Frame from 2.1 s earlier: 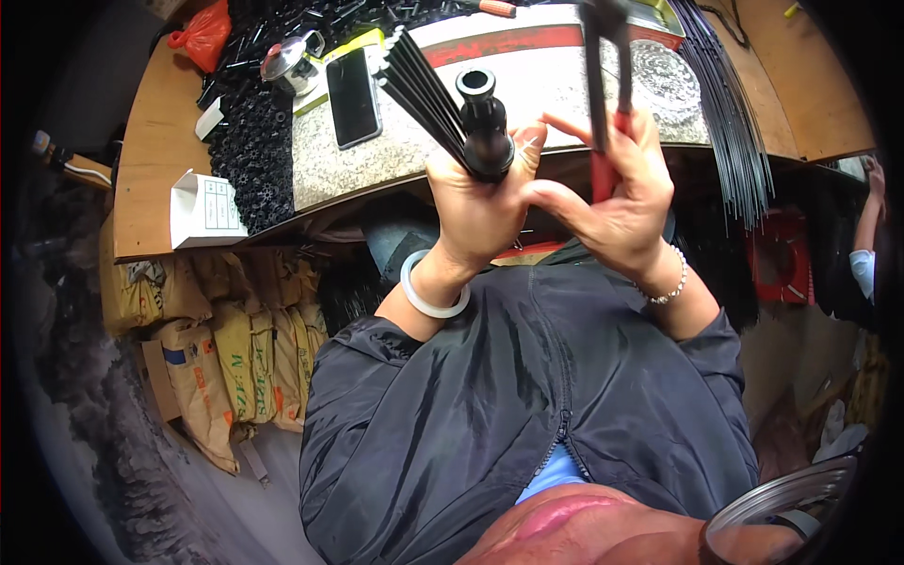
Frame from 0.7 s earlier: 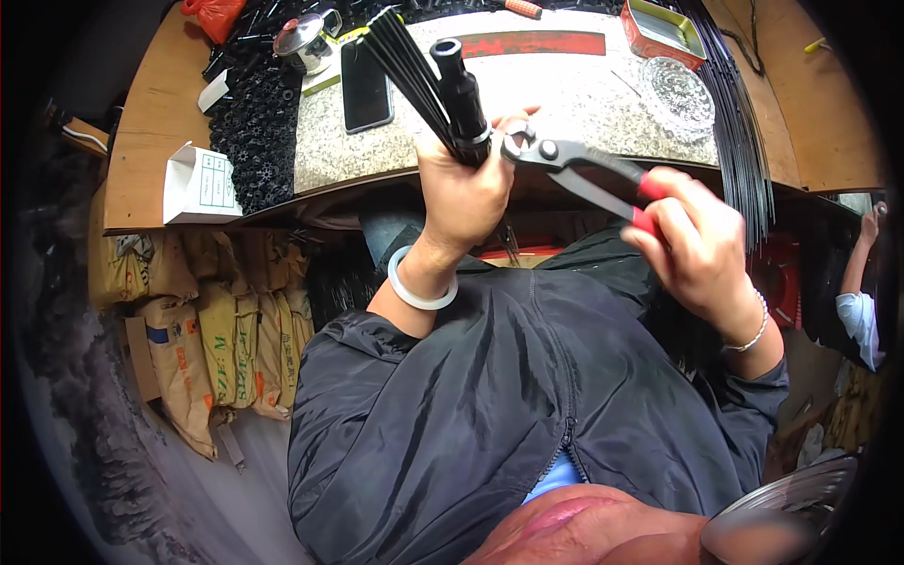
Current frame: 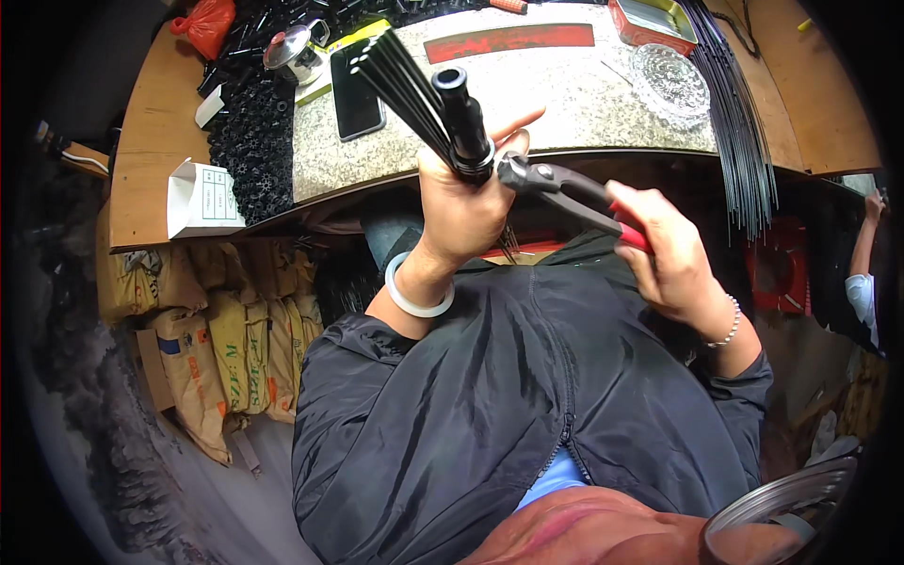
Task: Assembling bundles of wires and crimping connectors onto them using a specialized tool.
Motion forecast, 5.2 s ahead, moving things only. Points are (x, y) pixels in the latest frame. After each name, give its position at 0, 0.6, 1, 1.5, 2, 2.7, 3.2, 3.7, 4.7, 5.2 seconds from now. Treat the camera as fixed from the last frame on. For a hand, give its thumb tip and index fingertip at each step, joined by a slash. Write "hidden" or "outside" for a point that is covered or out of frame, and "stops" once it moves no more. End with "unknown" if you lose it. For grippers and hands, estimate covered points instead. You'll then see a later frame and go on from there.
bundle of black wire ribs with plastic runner: (460, 141) (475, 150) (421, 158) (447, 160) (507, 140) (489, 150) (491, 151) (481, 153) stops
red-handled crimping pincers: (579, 198) (575, 203) (650, 77) (633, 56) (739, 124) (687, 228) (611, 302) (582, 303) (557, 303) (551, 298)
left hand: (531, 151)/(521, 112) (534, 149)/(541, 118) (495, 136)/(498, 105) (518, 147)/(523, 120) (572, 141)/(577, 137) (565, 157)/(567, 146) (557, 151)/(564, 124) (548, 150)/(553, 123) (541, 159)/(544, 119) (545, 166)/(543, 125)
right hand: (628, 234)/(619, 185) (601, 244)/(576, 228) (665, 110)/(663, 98) (662, 79)/(660, 70) (630, 125)/(615, 132) (568, 183)/(574, 173) (527, 181)/(544, 167) (523, 178)/(540, 166) (514, 181)/(528, 169) (513, 181)/(530, 170)

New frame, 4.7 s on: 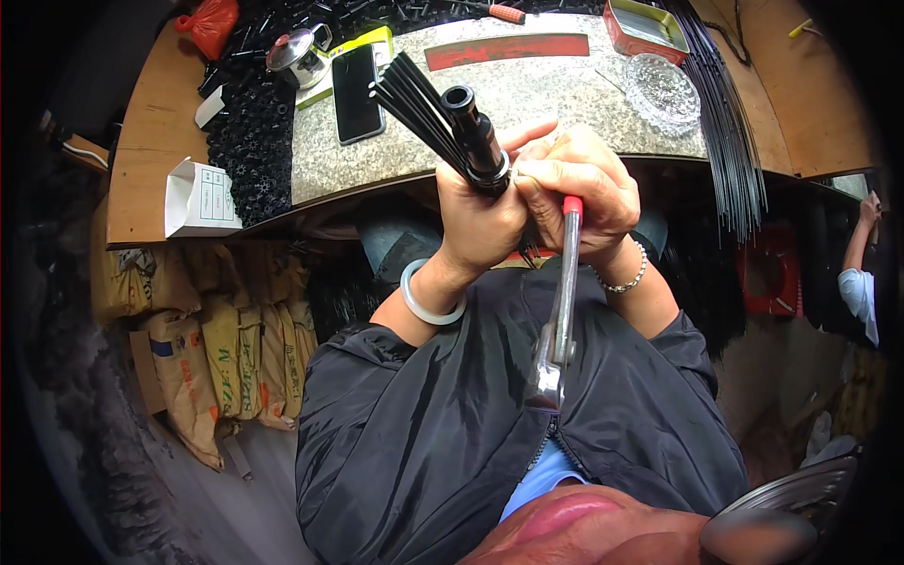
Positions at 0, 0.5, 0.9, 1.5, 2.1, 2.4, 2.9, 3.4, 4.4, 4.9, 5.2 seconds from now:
bundle of black wire ribs with plastic runner: (475, 158) (477, 160) (434, 134) (456, 145) (448, 134) (364, 136) (348, 161) (387, 172) (426, 168) (356, 150) (362, 190)
red-handled crimping pincers: (565, 290) (560, 284) (522, 154) (562, 188) (557, 178) (555, 129) (550, 138) (565, 109) (544, 239) (560, 123) (540, 104)
left hand: (541, 161)/(543, 124) (544, 169)/(542, 130) (518, 159)/(521, 127) (517, 137)/(523, 113) (509, 124)/(516, 95) (418, 93)/(430, 61) (386, 113)/(394, 82) (453, 140)/(440, 90) (496, 166)/(503, 130) (427, 117)/(424, 79) (403, 155)/(394, 129)
right hand: (515, 182)/(529, 169) (514, 182)/(532, 171) (529, 196)/(528, 142) (617, 242)/(619, 235) (615, 209)/(637, 205) (605, 164)/(601, 133) (567, 244)/(568, 225) (604, 136)/(610, 129) (649, 262)/(660, 269) (602, 155)/(615, 141) (545, 269)/(541, 240)

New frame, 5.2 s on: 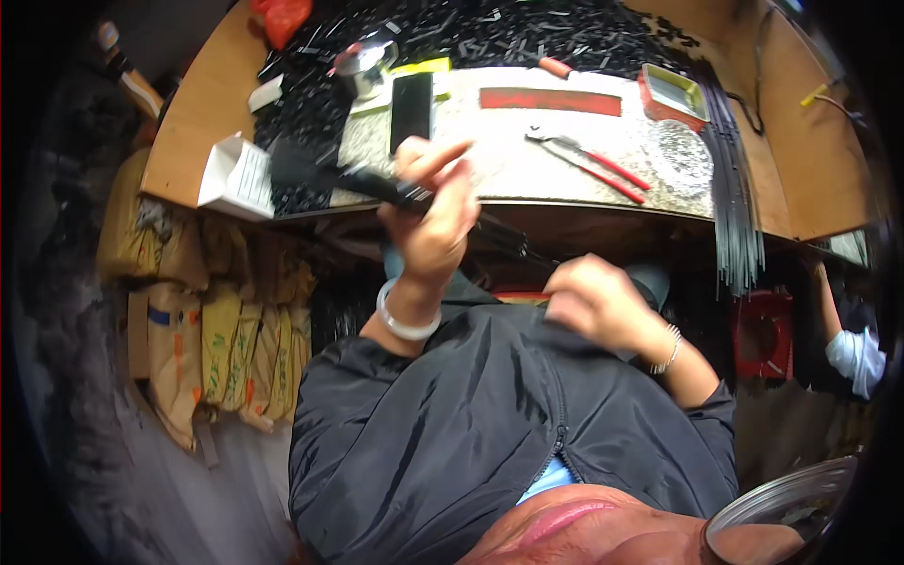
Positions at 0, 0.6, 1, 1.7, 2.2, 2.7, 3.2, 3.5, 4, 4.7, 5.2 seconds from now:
bundle of black wire ribs with plastic runner: (417, 198) (591, 263) (601, 219) (603, 236) (604, 212) (613, 192) (599, 206) (588, 216) (587, 213) (600, 223) (603, 230)
round black plastic notched cap: hidden hidden hidden hidden hidden hidden hidden (603, 77) (623, 116) (616, 153) (619, 171)
left hand: (467, 172)/(467, 147) (602, 249)/(612, 196) (605, 185)/(621, 168) (609, 211)/(616, 199) (336, 116)/(333, 108) (340, 117)/(338, 107) (358, 93)/(358, 81) (584, 69)/(605, 52) (603, 109)/(626, 90) (607, 173)/(623, 132) (602, 190)/(618, 128)
right hand: (562, 301)/(562, 275) (561, 249)/(574, 268) (628, 238)/(604, 168) (662, 202)/(659, 201) (650, 195)/(655, 173) (621, 184)/(623, 175) (612, 174)/(604, 170) (603, 186)/(592, 187) (588, 194)/(583, 190) (604, 203)/(591, 188) (615, 209)/(590, 194)

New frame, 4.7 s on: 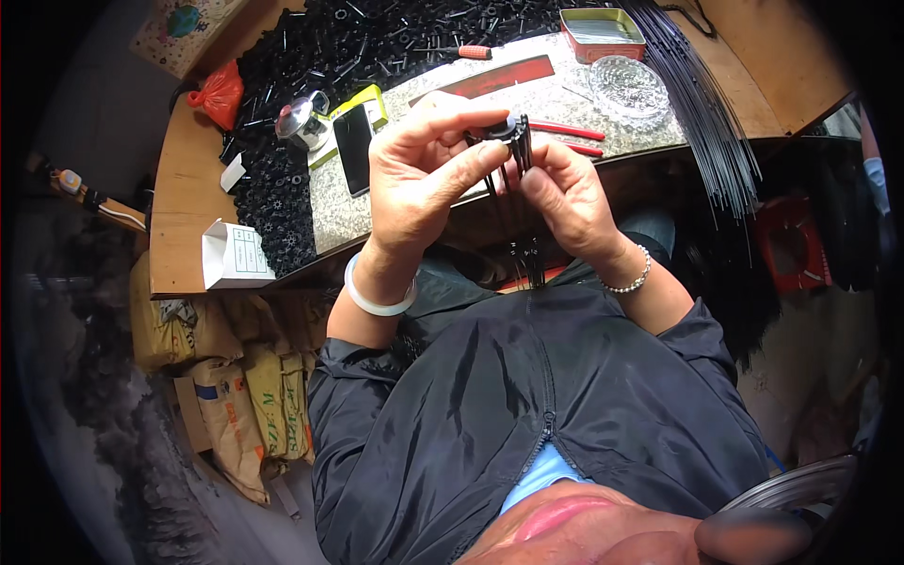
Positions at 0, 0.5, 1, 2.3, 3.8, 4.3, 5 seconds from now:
bundle of black wire ribs with plastic runner: (517, 205) (518, 212) (518, 221) (474, 190) (436, 165) (441, 194) (486, 216)
red-handled crimping pincers: (551, 136) (551, 136) (551, 136) (551, 136) (552, 158) (553, 230) (584, 162)
round black plastic notched cap: (499, 130) (506, 148) (485, 129) (453, 168) (426, 149) (433, 177) (487, 198)
left hand: (499, 153)/(498, 105) (492, 176)/(491, 104) (500, 162)/(492, 92) (507, 162)/(493, 109) (445, 125)/(468, 117) (460, 147)/(488, 139) (510, 167)/(531, 159)
right hand: (520, 181)/(506, 170) (527, 184)/(501, 178) (503, 182)/(515, 178) (482, 209)/(475, 189) (600, 188)/(593, 157) (605, 305)/(602, 276) (619, 185)/(601, 215)

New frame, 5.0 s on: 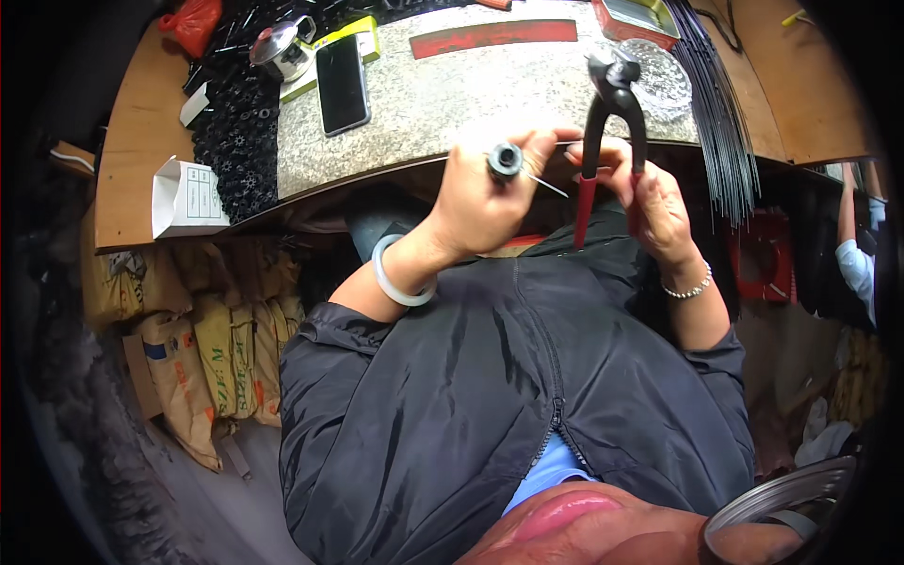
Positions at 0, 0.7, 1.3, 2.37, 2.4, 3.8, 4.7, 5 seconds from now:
bundle of black wire ribs with plastic runner: (501, 178) (458, 142) (457, 153) (483, 166) (481, 165) (475, 162) (502, 158) (507, 163)
red-handled crimping pincers: (613, 141) (568, 175) (566, 177) (571, 214) (571, 212) (627, 64) (659, 71) (559, 253)
round black plastic notched cap: (506, 158) (452, 121) (454, 131) (481, 145) (478, 145) (467, 140) (500, 138) (507, 142)
left hand: (543, 129)/(564, 125) (494, 92)/(522, 90) (497, 102)/(523, 98) (528, 121)/(551, 118) (527, 121)/(551, 118) (516, 115)/(538, 109) (544, 118)/(561, 112) (552, 120)/(570, 110)
right hand: (652, 176)/(619, 200) (586, 258)/(595, 223) (588, 237)/(602, 208) (603, 264)/(567, 234) (603, 260)/(567, 229) (667, 86)/(667, 78) (657, 84)/(652, 72) (544, 173)/(552, 145)

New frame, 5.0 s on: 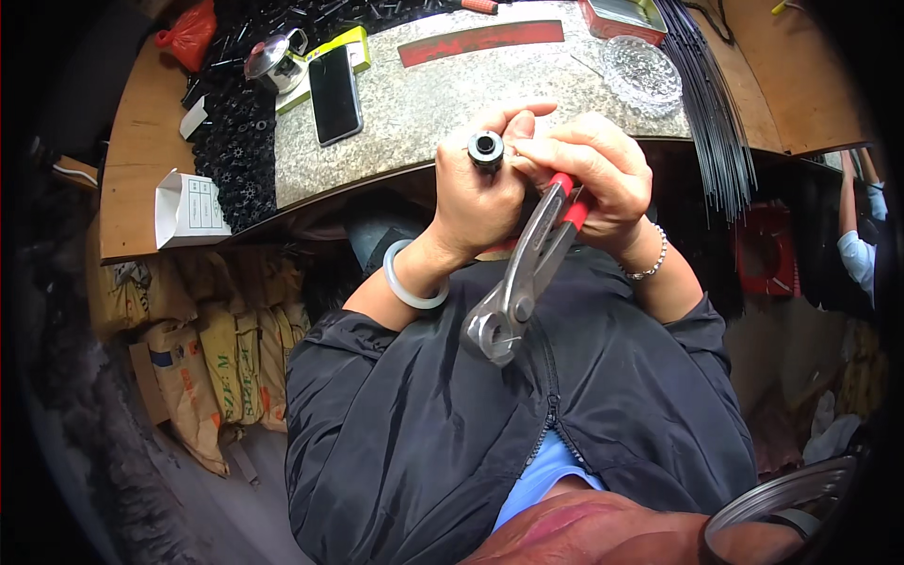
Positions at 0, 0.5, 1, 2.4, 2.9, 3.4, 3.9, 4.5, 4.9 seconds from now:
bundle of black wire ribs with plastic runner: (487, 168) (483, 176) (472, 198) (471, 176) (472, 176) (476, 177) (476, 175) (427, 147) (435, 154)
red-handled crimping pincers: (537, 254) (536, 268) (623, 117) (543, 275) (525, 277) (536, 269) (547, 225) (540, 169) (560, 162)
round black plastic notched cap: (486, 147) (480, 155) (461, 181) (466, 156) (468, 155) (472, 157) (472, 153) (417, 128) (427, 133)
left hand: (529, 123)/(547, 111) (522, 128)/(542, 115) (511, 146)/(523, 123) (511, 123)/(529, 101) (511, 123)/(528, 103) (517, 130)/(528, 103) (523, 158)/(524, 107) (457, 94)/(476, 70) (466, 103)/(490, 86)
right hand: (521, 176)/(526, 148) (505, 179)/(513, 154) (539, 122)/(529, 126) (491, 188)/(495, 156) (490, 200)/(492, 155) (497, 188)/(492, 151) (513, 158)/(492, 145) (591, 220)/(553, 183) (612, 196)/(587, 181)

